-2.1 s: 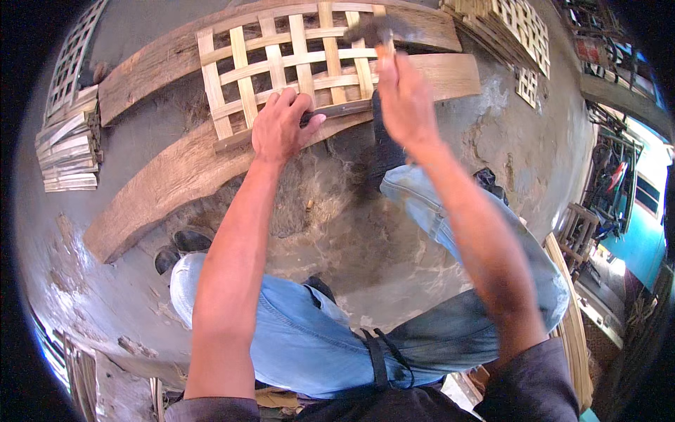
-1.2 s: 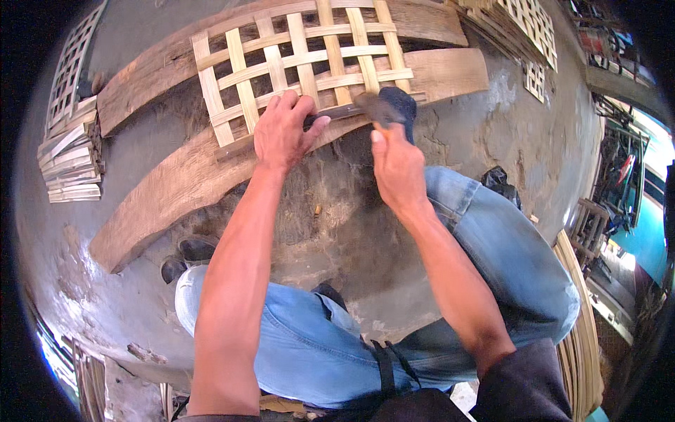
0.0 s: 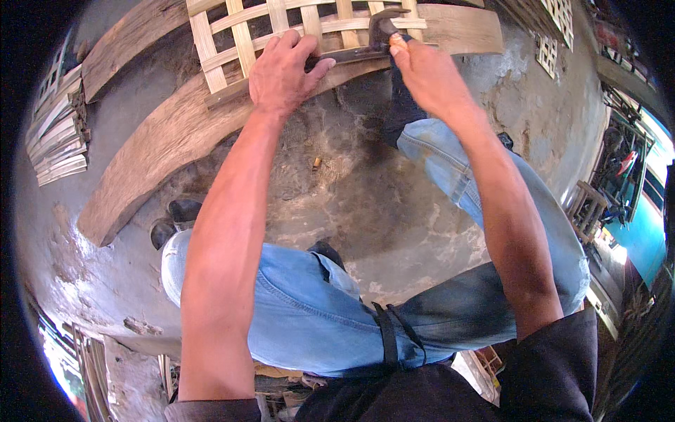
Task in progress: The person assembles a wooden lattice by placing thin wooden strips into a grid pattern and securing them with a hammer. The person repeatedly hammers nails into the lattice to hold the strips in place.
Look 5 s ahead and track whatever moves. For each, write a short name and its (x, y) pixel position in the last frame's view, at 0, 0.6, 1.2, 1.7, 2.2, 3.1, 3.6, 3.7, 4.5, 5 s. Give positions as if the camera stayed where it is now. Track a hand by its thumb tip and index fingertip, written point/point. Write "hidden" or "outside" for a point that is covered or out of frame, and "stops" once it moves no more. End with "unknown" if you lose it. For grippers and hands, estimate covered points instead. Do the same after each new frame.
claw hammer with orange and teal handle: (398, 43) (404, 56) (386, 115) (402, 82) (403, 79) (404, 83) (422, 84) (405, 83) (392, 60) (507, 24)
right hand: (396, 42)/(404, 55) (393, 62)/(402, 62) (378, 123)/(384, 107) (393, 92)/(399, 77) (399, 92)/(402, 77) (399, 89)/(400, 74) (437, 91)/(427, 77) (416, 90)/(424, 85) (397, 77)/(424, 63) (516, 46)/(509, 29)

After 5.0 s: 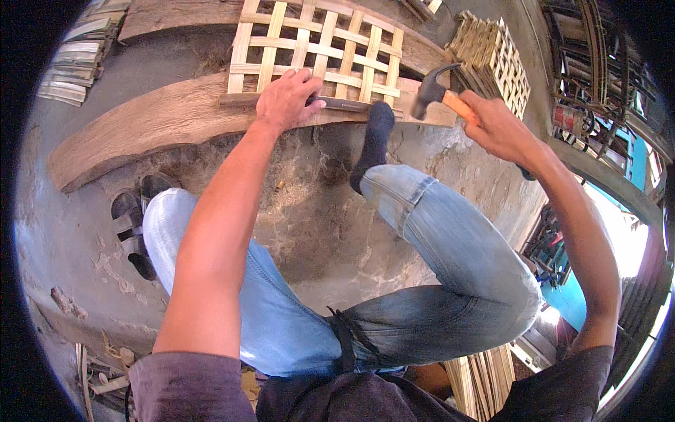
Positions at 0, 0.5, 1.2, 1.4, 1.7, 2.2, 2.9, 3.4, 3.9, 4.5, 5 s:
claw hammer with orange and teal handle: (462, 108) (388, 129) (373, 112) (371, 108) (366, 107) (367, 90) (366, 80) (364, 80) (377, 93) (385, 113) (386, 132)
left hand: (321, 104)/(313, 91) (317, 106)/(308, 96) (326, 98)/(309, 94) (327, 95)/(311, 93) (327, 90)/(312, 89) (321, 85)/(312, 86) (323, 86)/(312, 89) (323, 87)/(311, 91) (320, 85)/(310, 88) (322, 103)/(312, 94) (324, 106)/(315, 96)
right hand: (463, 124)/(462, 111) (396, 133)/(391, 126) (381, 112)/(379, 107) (378, 108)/(375, 104) (374, 105)/(375, 100) (369, 94)/(374, 78) (374, 87)/(363, 71) (373, 90)/(361, 72) (386, 103)/(378, 83) (404, 121)/(383, 108) (392, 139)/(390, 125)

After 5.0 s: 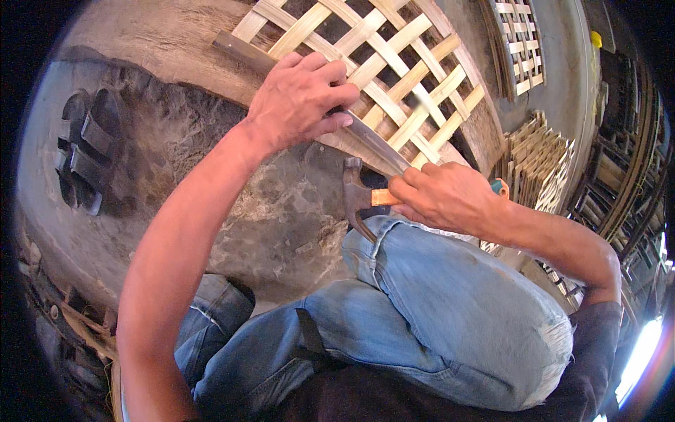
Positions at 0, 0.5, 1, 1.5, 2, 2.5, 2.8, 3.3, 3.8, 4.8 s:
claw hammer with orange and teal handle: (399, 196) (397, 204) (396, 177) (378, 191) (378, 188) (372, 199) (373, 189) (430, 206) (422, 170) (443, 167)
left hand: (343, 120)/(340, 101) (342, 120)/(343, 99) (341, 115)/(341, 98) (351, 115)/(345, 96) (351, 115)/(347, 98) (351, 115)/(349, 95) (350, 115)/(347, 95) (357, 113)/(352, 100) (357, 103)/(342, 90) (358, 99)/(347, 89)
right hand: (401, 209)/(409, 190) (396, 217)/(405, 199) (396, 199)/(408, 183) (375, 208)/(381, 182) (364, 206)/(381, 193) (364, 202)/(381, 189) (362, 208)/(379, 195) (422, 227)/(428, 208) (417, 179)/(418, 158) (421, 171)/(429, 159)

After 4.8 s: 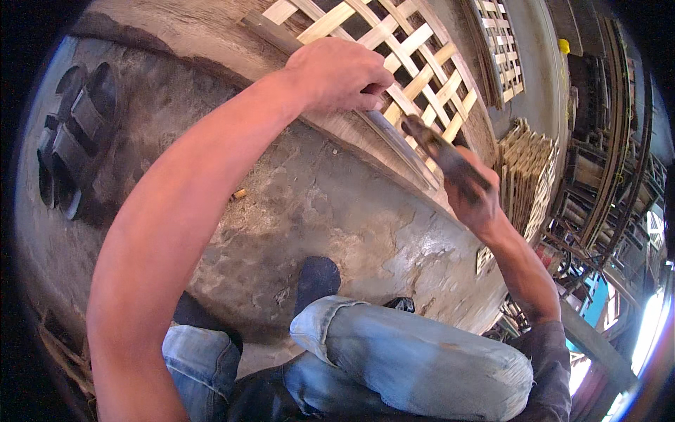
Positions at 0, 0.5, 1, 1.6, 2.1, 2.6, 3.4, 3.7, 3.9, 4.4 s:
claw hammer with orange and teal handle: (456, 167) (445, 156) (446, 190) (431, 171) (454, 187) (438, 180) (392, 194) (378, 185) (388, 196) (368, 186)
left hand: (373, 101)/(362, 91) (374, 102)/(363, 91) (369, 102)/(358, 88) (368, 101)/(356, 89) (369, 101)/(357, 85) (357, 118)/(345, 96) (352, 117)/(340, 98) stops
right hand: (433, 173)/(442, 160) (432, 168)/(439, 160) (429, 183)/(435, 174) (423, 179)/(429, 169) (446, 183)/(431, 189) (444, 167)/(422, 182) (397, 179)/(373, 185) (393, 174)/(369, 180) (400, 185)/(372, 184) (383, 179)/(358, 176)

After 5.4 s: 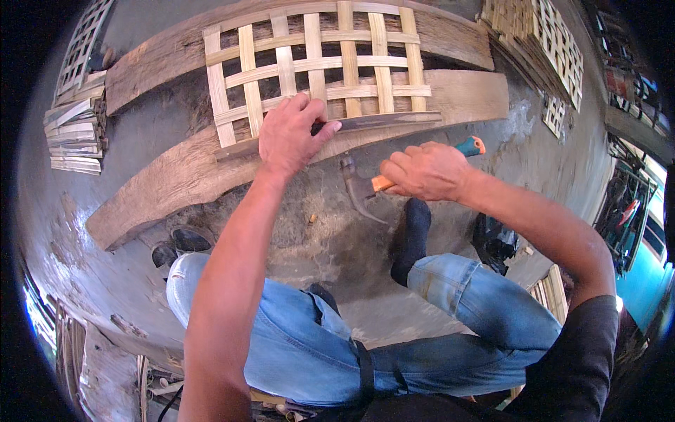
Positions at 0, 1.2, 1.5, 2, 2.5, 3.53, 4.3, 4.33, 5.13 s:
claw hammer with orange and teal handle: (395, 177) (402, 159) (414, 139) (394, 164) (374, 165) (366, 166) (400, 170) (399, 167) (421, 127)
right hand: (393, 185)/(395, 166) (403, 163)/(405, 145) (411, 145)/(404, 144) (400, 151)/(376, 160) (393, 156)/(369, 163) (383, 158)/(360, 164) (389, 178)/(393, 154) (388, 177)/(392, 154) (419, 137)/(411, 116)

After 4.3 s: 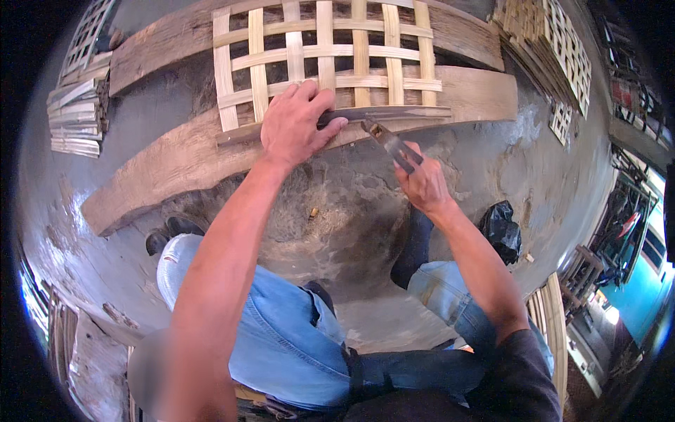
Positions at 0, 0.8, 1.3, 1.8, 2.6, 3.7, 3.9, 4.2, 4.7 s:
claw hammer with orange and teal handle: (405, 158) (430, 118) (442, 115) (444, 114) (401, 138) (413, 130) (434, 128) (428, 130) (392, 116)
left hand: (339, 122)/(323, 108) (346, 116)/(327, 102) (344, 111)/(323, 100) stops
right hand: (394, 169)/(399, 144) (427, 128)/(419, 105) (418, 126)/(412, 108) (428, 121)/(427, 113) (401, 122)/(385, 135) (410, 116)/(400, 127) (412, 132)/(411, 124) (404, 132)/(405, 124) (383, 124)/(391, 122)

